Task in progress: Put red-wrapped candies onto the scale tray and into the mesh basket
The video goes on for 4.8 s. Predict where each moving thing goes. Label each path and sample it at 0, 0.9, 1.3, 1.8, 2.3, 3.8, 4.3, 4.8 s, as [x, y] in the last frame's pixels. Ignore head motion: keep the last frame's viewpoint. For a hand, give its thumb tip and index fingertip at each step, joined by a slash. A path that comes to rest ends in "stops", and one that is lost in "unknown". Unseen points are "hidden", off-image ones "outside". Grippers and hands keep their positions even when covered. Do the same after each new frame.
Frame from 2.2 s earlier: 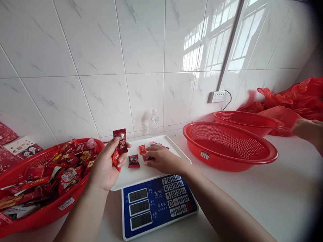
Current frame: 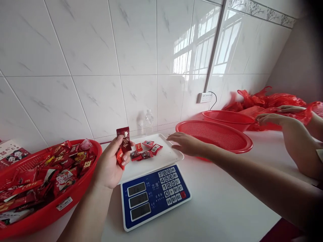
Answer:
dark red candy packet with gold lettering: [124, 138] [125, 140] [128, 140] [126, 140] [127, 139] [117, 135] [121, 136] [127, 140]
left hand: [125, 136]/[127, 141] [125, 137]/[128, 141] [128, 138]/[132, 143] [126, 137]/[129, 142] [126, 136]/[131, 139] [118, 132]/[122, 137] [123, 134]/[127, 139] [129, 137]/[132, 140]

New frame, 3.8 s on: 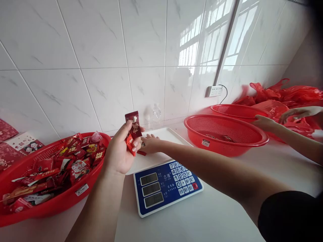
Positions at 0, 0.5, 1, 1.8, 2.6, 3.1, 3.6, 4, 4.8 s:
dark red candy packet with gold lettering: [133, 124] [137, 125] [142, 129] [160, 143] [164, 147] [163, 146] [163, 145] [165, 147] [161, 150]
small orange-red candy: [130, 143] [134, 144] [137, 148] [137, 144] [155, 143] [154, 144] [157, 148] [155, 143] [155, 146]
left hand: [133, 121]/[137, 126] [138, 122]/[142, 128] [144, 126]/[146, 129] [137, 141]/[137, 129] [153, 143]/[146, 130] [151, 140]/[149, 134] [158, 149]/[162, 147] [163, 152]/[166, 146] [152, 143]/[153, 137]
right hand: [135, 149]/[139, 139] [145, 145]/[146, 144] [199, 119]/[201, 118] [161, 136]/[157, 133] [157, 138]/[155, 140] [157, 148]/[151, 150] [163, 146]/[158, 150] [163, 148]/[158, 150] [157, 153]/[150, 155]

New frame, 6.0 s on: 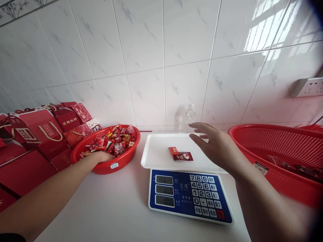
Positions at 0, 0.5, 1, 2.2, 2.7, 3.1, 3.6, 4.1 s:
small black and red candy with white print: hidden hidden hidden hidden hidden hidden [183, 134] [187, 146]
left hand: [121, 159]/[116, 160] [125, 160]/[121, 167] unknown
right hand: [191, 135]/[188, 127] [190, 136]/[186, 129] [190, 136]/[185, 129] [189, 138]/[184, 131] [190, 137]/[185, 130] [184, 139]/[179, 132] [189, 138]/[185, 132] [190, 145]/[188, 143]

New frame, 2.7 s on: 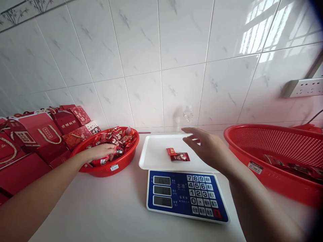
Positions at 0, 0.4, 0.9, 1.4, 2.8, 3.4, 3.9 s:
small black and red candy with white print: hidden hidden [181, 135] [185, 146] [173, 141] stops
red wrapped candy: hidden hidden [162, 147] [164, 150] [177, 147] stops
left hand: [117, 152]/[113, 156] [123, 135]/[121, 141] [171, 138]/[172, 140] [168, 146]/[171, 143] [141, 139]/[144, 132] [122, 137]/[123, 132] [175, 136]/[174, 131]
right hand: [186, 138]/[181, 131] [180, 140]/[175, 133] [186, 138]/[182, 133] [187, 145]/[185, 143] [183, 147]/[183, 146] [184, 146]/[182, 141] [186, 144]/[186, 139]

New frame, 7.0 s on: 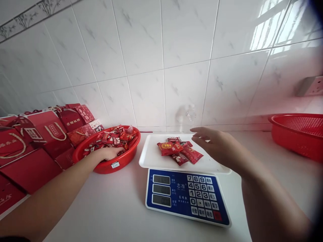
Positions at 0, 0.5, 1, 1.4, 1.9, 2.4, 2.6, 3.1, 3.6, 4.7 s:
bunch of red candy packets: hidden [115, 139] [117, 127] [137, 128] [133, 127] stops
left hand: [121, 159]/[124, 154] [120, 143]/[119, 139] [121, 122]/[117, 124] [139, 122]/[135, 125] [135, 121]/[131, 123] [133, 121]/[129, 124] [132, 122]/[128, 124] [133, 120]/[128, 124] [132, 121]/[127, 125] [134, 123]/[129, 126]
right hand: [195, 138]/[190, 132] [192, 140]/[186, 134] [191, 140]/[186, 135] [184, 149]/[184, 141] [178, 156]/[177, 144] [188, 151]/[181, 146] [200, 143]/[192, 139] [223, 146]/[221, 137] [177, 147]/[179, 145] [160, 142]/[167, 133]

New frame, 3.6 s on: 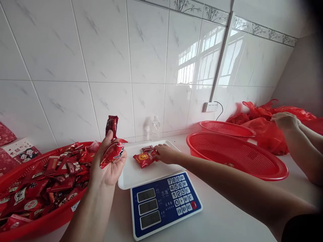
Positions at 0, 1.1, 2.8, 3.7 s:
bunch of red candy packets: [112, 145] [114, 145] [132, 147] [144, 156]
left hand: [111, 135]/[109, 141] [114, 137]/[111, 142] [135, 137]/[131, 140] [144, 145]/[143, 146]
right hand: [154, 156]/[154, 153] [139, 155]/[142, 144] [217, 162]/[206, 154] [157, 148]/[154, 143]

